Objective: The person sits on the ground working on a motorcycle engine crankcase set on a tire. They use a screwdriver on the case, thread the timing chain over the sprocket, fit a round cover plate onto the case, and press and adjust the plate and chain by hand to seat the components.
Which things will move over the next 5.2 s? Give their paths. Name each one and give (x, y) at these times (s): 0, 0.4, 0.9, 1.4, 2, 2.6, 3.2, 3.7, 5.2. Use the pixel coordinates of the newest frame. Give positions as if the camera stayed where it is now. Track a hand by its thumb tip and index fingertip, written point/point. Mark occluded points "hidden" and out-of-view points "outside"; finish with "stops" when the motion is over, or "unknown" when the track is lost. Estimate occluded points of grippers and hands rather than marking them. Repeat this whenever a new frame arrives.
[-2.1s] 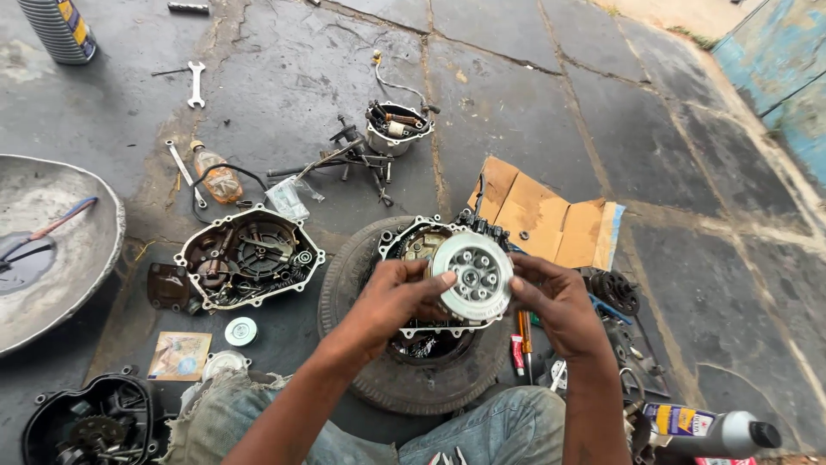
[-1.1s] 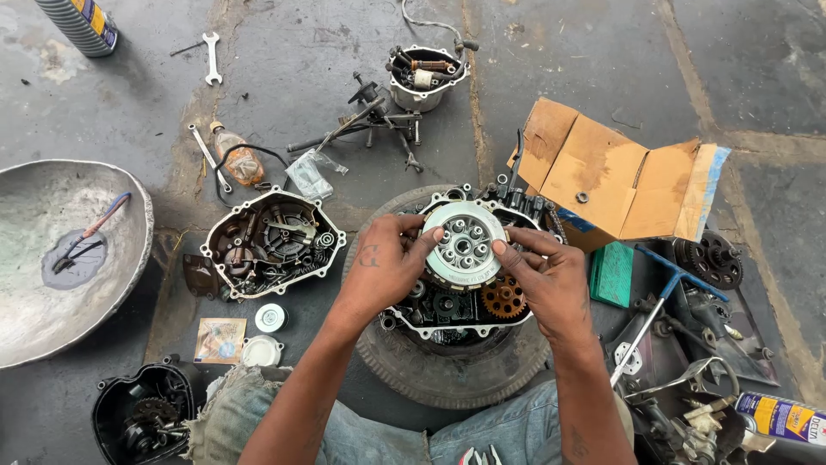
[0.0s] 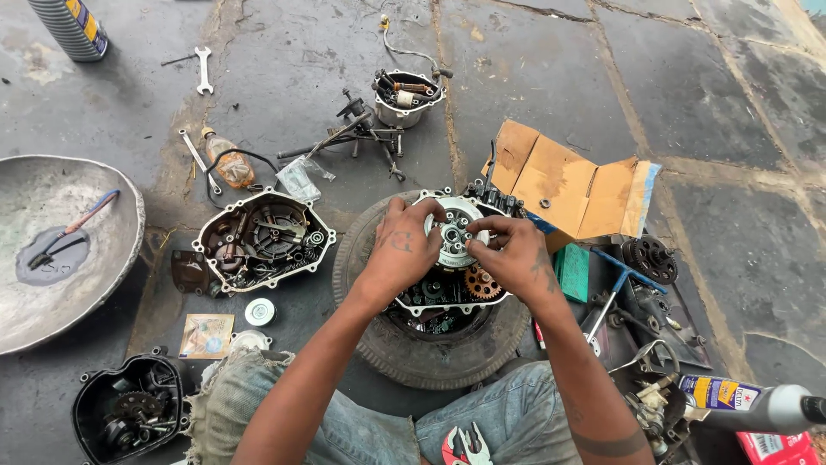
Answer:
left hand: (437, 232)/(440, 215) (436, 230)/(441, 216) (464, 225)/(459, 224) (447, 222)/(444, 219) (438, 217)/(438, 217) (435, 223)/(437, 218) stops

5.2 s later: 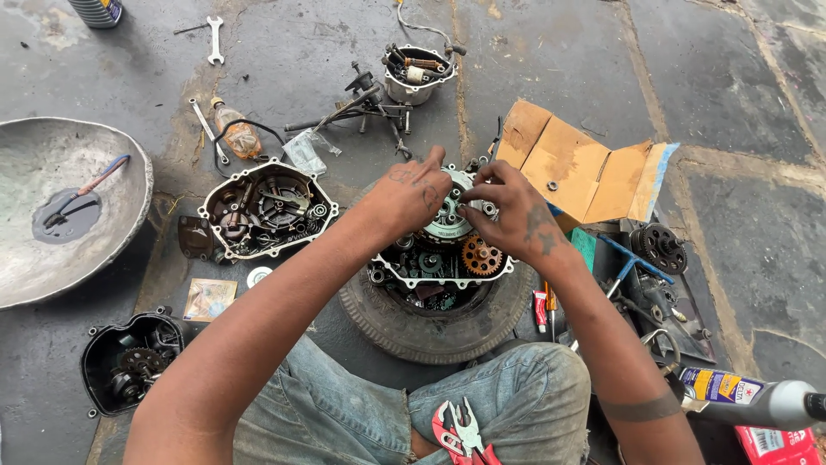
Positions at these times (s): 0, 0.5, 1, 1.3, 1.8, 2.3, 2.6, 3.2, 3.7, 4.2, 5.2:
round silver clutch plate assembly: (450, 209) (451, 210) (449, 218) (450, 218) (452, 218) (448, 219) (444, 225) (450, 227) (444, 226) (448, 226) (443, 220)

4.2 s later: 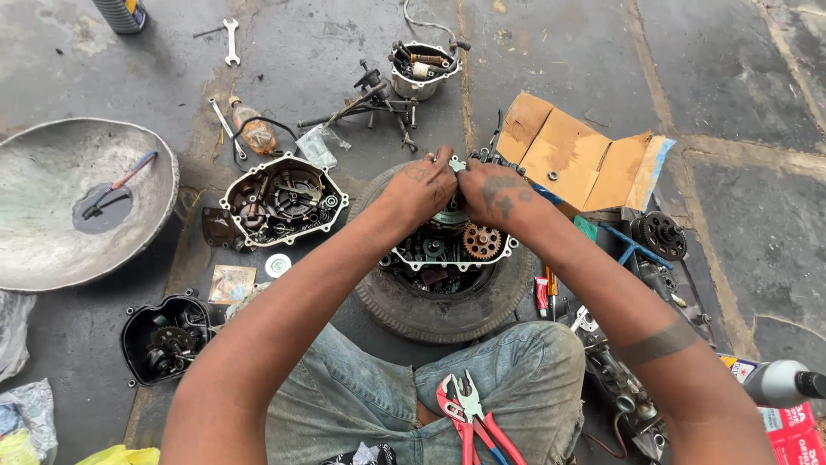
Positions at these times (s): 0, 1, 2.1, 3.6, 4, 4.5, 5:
right hand: (469, 197)/(473, 190) (460, 193)/(468, 184) (457, 199)/(465, 193) (457, 200)/(465, 196) (454, 202)/(463, 197) (454, 201)/(461, 194) (447, 192)/(452, 184)

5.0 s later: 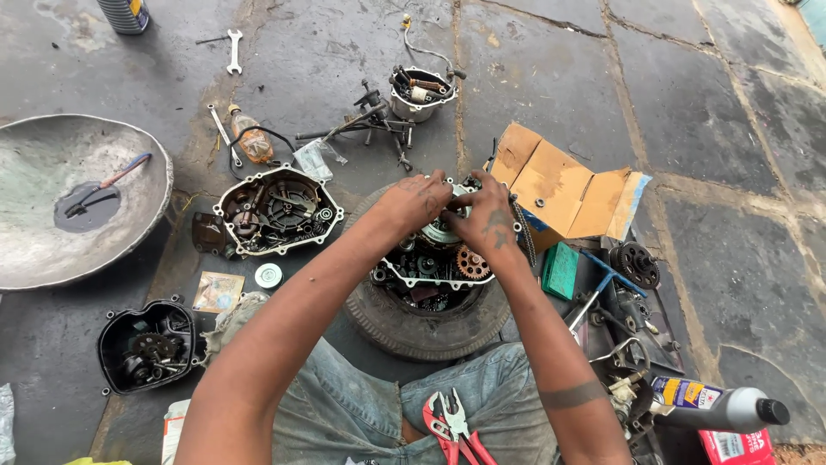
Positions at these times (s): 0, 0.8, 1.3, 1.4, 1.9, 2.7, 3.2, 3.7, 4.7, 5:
pair of small metal washers: hidden (564, 245) (564, 265) (564, 268) (565, 284) stops
left hand: (439, 199)/(439, 198) (436, 197)/(434, 199) (433, 202)/(436, 195) (434, 198)/(435, 193) (438, 204)/(438, 198) (443, 206)/(442, 203) (447, 195)/(451, 196) (445, 195)/(453, 198) (444, 198)/(455, 194) (444, 197)/(450, 192)
right hand: (450, 211)/(454, 202) (561, 246)/(562, 247) (558, 277)/(567, 284) (559, 269)/(568, 274) (465, 218)/(466, 210) (460, 225)/(470, 219) (461, 226)/(468, 223) (451, 229)/(463, 225) stops

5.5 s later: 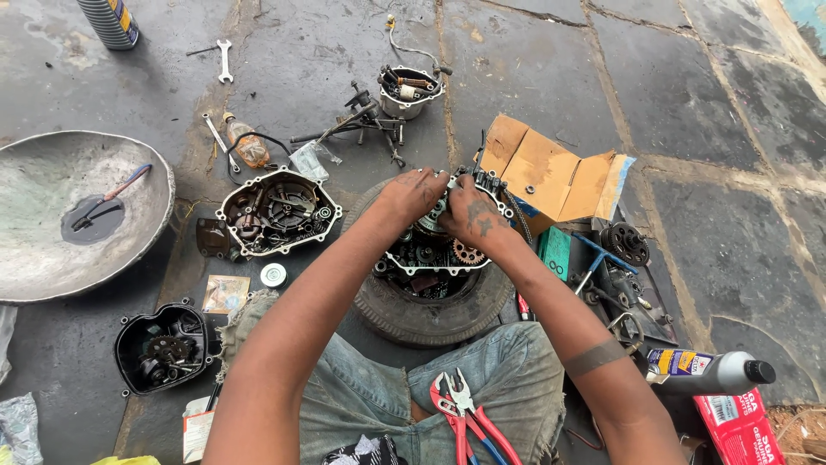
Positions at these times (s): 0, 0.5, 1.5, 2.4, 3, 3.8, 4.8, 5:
left hand: (434, 187)/(437, 180) (438, 189)/(435, 188) (432, 198)/(426, 188) (433, 193)/(428, 188) (432, 196)/(428, 197) (435, 190)/(429, 193) stops

